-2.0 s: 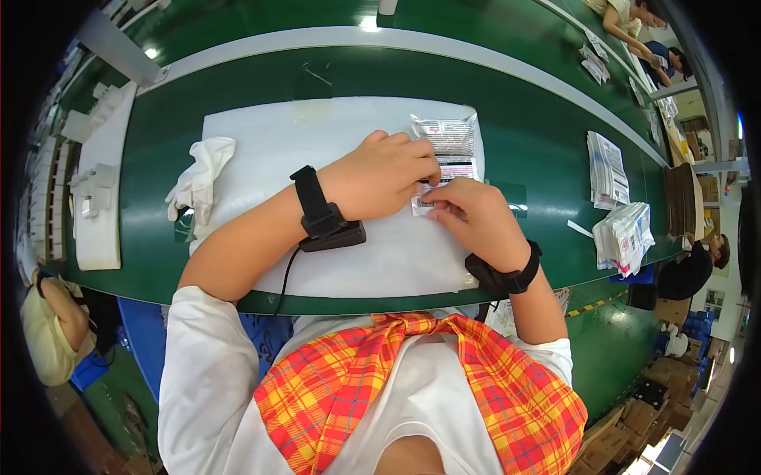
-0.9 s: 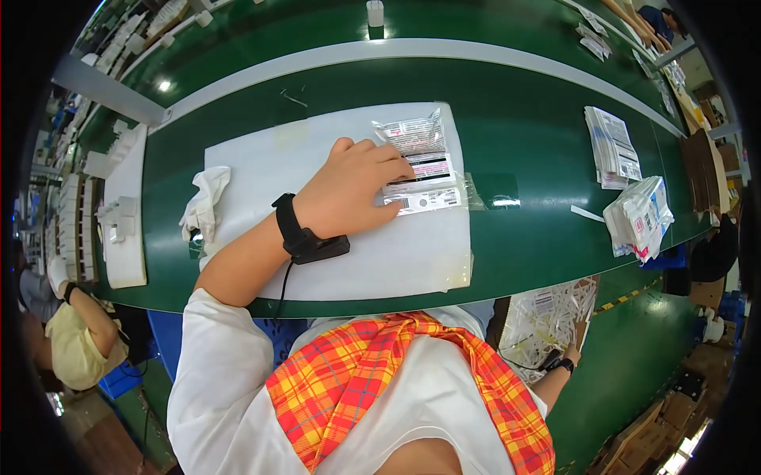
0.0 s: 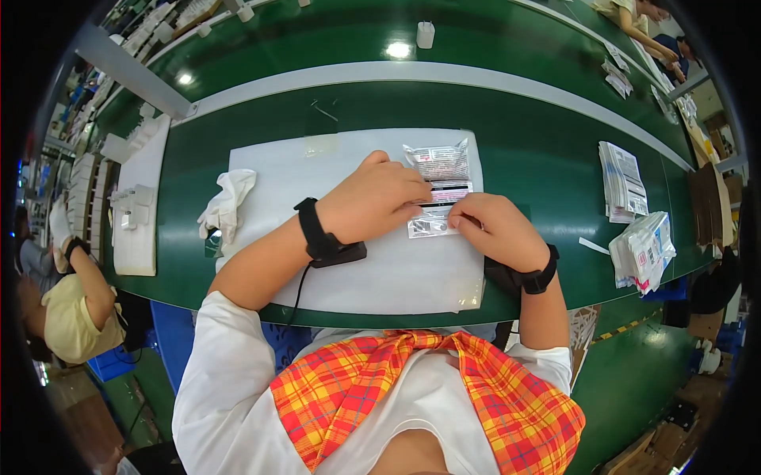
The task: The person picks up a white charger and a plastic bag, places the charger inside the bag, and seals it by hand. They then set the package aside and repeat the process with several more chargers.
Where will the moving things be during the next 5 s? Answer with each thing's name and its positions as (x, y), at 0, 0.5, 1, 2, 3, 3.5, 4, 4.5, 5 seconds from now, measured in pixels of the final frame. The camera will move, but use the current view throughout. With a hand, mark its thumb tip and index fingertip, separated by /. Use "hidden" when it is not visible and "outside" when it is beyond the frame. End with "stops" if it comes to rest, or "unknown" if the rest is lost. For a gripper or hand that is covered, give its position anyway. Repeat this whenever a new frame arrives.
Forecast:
printed plastic bag: (439, 188) (446, 173) (438, 178) (412, 156) (440, 159) (454, 169) (436, 197) (570, 321) hidden
white USB charger: hidden hidden hidden (492, 151) hidden hidden (482, 163) stops
left hand: (409, 215)/(428, 201) (432, 198)/(430, 193) (427, 148)/(427, 136) (393, 130)/(392, 117) (403, 154)/(411, 125) (389, 129)/(394, 113) (418, 169)/(409, 168) (405, 176)/(393, 179) (401, 179)/(394, 179)
right hand: (459, 220)/(453, 217) (456, 221)/(454, 208) (448, 216)/(459, 204) (479, 182)/(498, 147) (481, 174)/(476, 152) (474, 183)/(473, 164) (466, 194)/(464, 182) (569, 331)/(566, 329) (659, 219)/(659, 204)

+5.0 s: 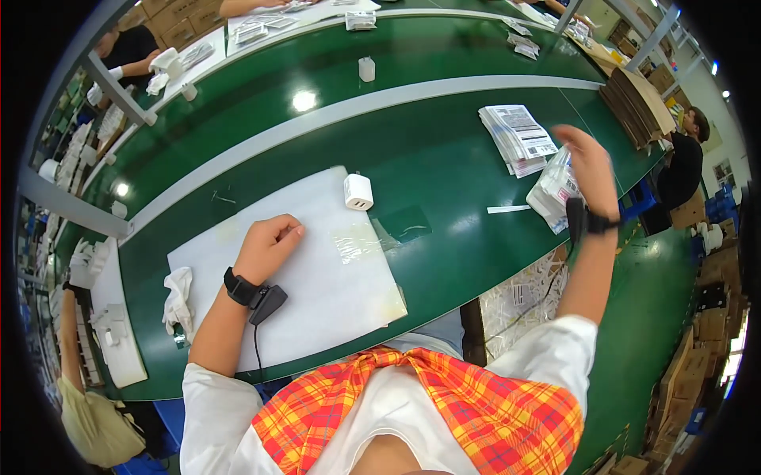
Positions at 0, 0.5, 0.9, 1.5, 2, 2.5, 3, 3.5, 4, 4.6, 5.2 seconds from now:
white USB charger: (358, 191) (358, 191) (358, 191) (358, 191) (349, 188) (314, 224) (314, 221) (314, 218) hidden hidden hidden
printed plastic bag: (518, 133) (461, 107) (307, 240) (308, 229) (311, 226) (303, 224) (297, 194) (314, 178) (331, 221) stops
left hand: (302, 231)/(298, 233) (302, 218)/(300, 219) (295, 211)/(302, 205) (310, 260)/(312, 208) (314, 233)/(318, 208) (316, 226)/(314, 193) (297, 214)/(299, 183) (297, 190)/(306, 190) (323, 247)/(334, 235) (319, 251)/(331, 231) (321, 256)/(323, 234)
right hand: (571, 151)/(565, 138) (461, 127)/(457, 113) (305, 255)/(293, 245) (381, 221)/(360, 173) (353, 210)/(346, 165) (325, 243)/(323, 207) (326, 187)/(332, 175) (347, 180)/(339, 193) (354, 260)/(344, 252) (367, 266)/(363, 264) (574, 293)/(589, 284)

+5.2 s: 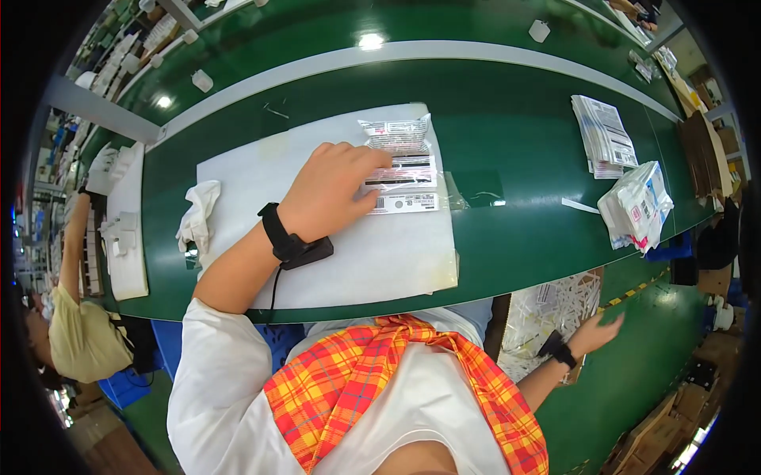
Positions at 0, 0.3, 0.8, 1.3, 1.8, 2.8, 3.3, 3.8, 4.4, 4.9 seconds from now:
printed plastic bag: (401, 165) (398, 163) (403, 149) outside stops
white USB charger: (539, 31) (539, 31) (539, 31) (539, 31) (539, 31) (575, 45) outside (378, 154) (365, 155) (353, 156)
printed plastic bag: hidden hidden hidden (599, 132) (397, 126) (358, 178) (365, 173) (374, 146) (410, 102) (417, 107)
left hand: (375, 196)/(384, 173) (370, 198)/(370, 168) (363, 162)/(356, 155) (357, 152)/(357, 148) (340, 135)/(345, 122) (359, 198)/(373, 155) (360, 190)/(376, 153) (384, 165)/(389, 128) (367, 129)/(379, 104) (359, 107)/(368, 112)
right hand: (605, 313)/(621, 309) (445, 165)/(461, 126) (412, 125)/(406, 92) (605, 105)/(603, 105) (426, 126)/(409, 120) (564, 40)/(592, 55) (443, 26)/(437, 5) (397, 180)/(402, 140) (412, 108)/(413, 83) (421, 126)/(411, 135)

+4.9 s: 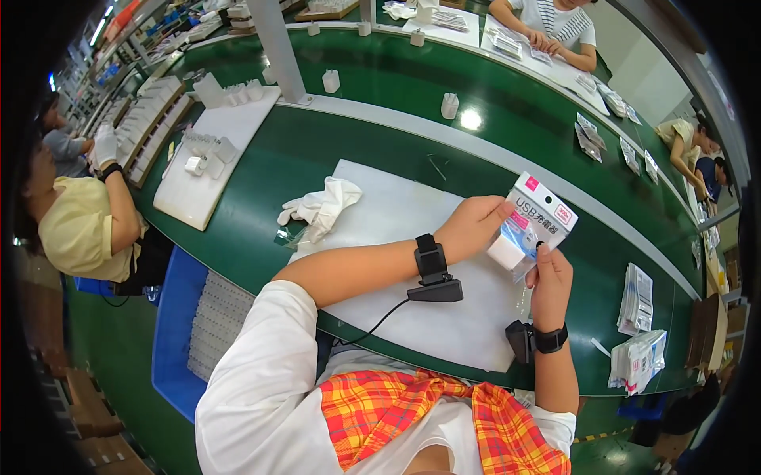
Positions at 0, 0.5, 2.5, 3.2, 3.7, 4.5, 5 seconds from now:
printed plastic bag: (531, 227) (517, 254) (521, 257) (601, 162) stops
white USB charger: (449, 106) (449, 106) (449, 106) (449, 106) (449, 106) (449, 106) (549, 155)
printed plastic bag: hidden hidden hidden (636, 300) (518, 238) (500, 250) (497, 246)
left hand: (512, 213)/(512, 217) (488, 261)/(497, 263) (481, 289)/(496, 255) (476, 282)/(487, 249) (496, 226)/(499, 210) (488, 262)/(504, 242) (489, 253)/(509, 240)
right hand: (539, 248)/(527, 249) (528, 295)/(510, 280) (541, 271)/(553, 245) (648, 287)/(649, 286) (521, 249)/(521, 242) (537, 157)/(544, 144) (538, 152)/(537, 140)

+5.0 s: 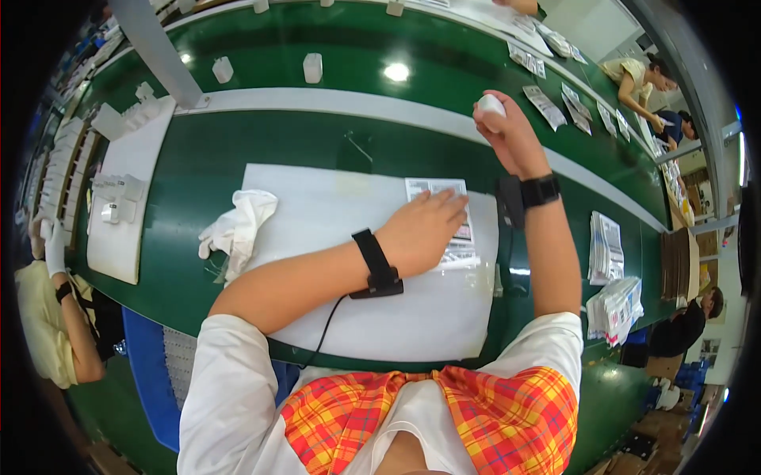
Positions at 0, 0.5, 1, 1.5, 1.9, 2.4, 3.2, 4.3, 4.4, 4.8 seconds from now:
white USB charger: (491, 110) (471, 267) (482, 247) (495, 222) (473, 248) hidden hidden hidden hidden hidden
printed plastic bag: (445, 222) (437, 215) (440, 213) (476, 205) (471, 204) (483, 234) (484, 243) (498, 245) (494, 238) (508, 172)
left hand: (437, 234)/(458, 214) (443, 227)/(455, 201) (425, 225)/(457, 190) (447, 197)/(459, 170) (452, 188)/(452, 193) (441, 223)/(450, 215) (431, 245)/(456, 237) (434, 266)/(455, 237) (435, 268)/(454, 238) (448, 251)/(464, 222)
right hand: (479, 110)/(475, 95) (455, 263)/(476, 230) (459, 235)/(467, 222) (492, 208)/(492, 192) (471, 210)/(458, 205) (499, 237)/(489, 228) (471, 280)/(472, 278) (492, 243)/(504, 226) (504, 242)/(515, 220) (507, 146)/(503, 139)

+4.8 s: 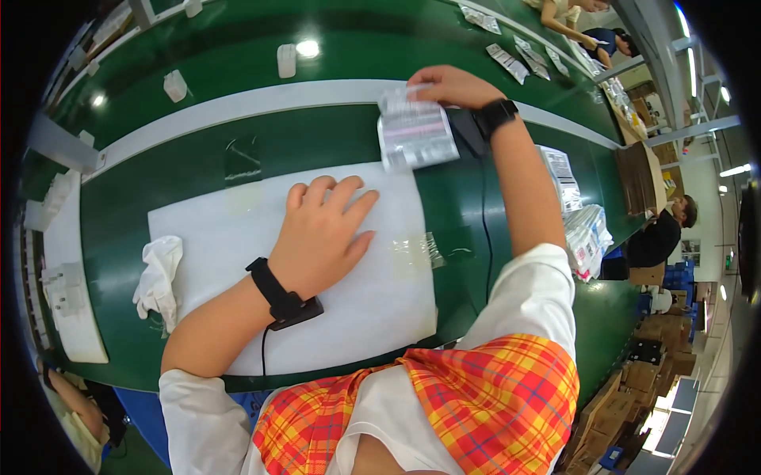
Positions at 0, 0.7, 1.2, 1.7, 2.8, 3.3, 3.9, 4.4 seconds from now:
printed plastic bag: (415, 128) (476, 43) stops
white USB charger: (287, 61) (287, 61) (287, 61) (287, 61) (355, 236) (352, 237) (350, 238) hidden
printed plastic bag: hidden (550, 150) (352, 200) (359, 206) (338, 193) (356, 186) (363, 171) (383, 211)
left hand: (366, 235)/(375, 199) (355, 219)/(362, 187) (361, 219)/(364, 176) (360, 233)/(366, 191) (345, 218)/(360, 172) (329, 200)/(341, 153) (340, 161)/(346, 158) (350, 236)/(364, 230)
right hand: (415, 97)/(411, 91) (543, 167)/(543, 160) (372, 261)/(352, 241) (343, 75)/(361, 47) (365, 230)/(373, 193) (376, 189)/(375, 171) (385, 177)/(372, 178) (407, 255)/(387, 251)

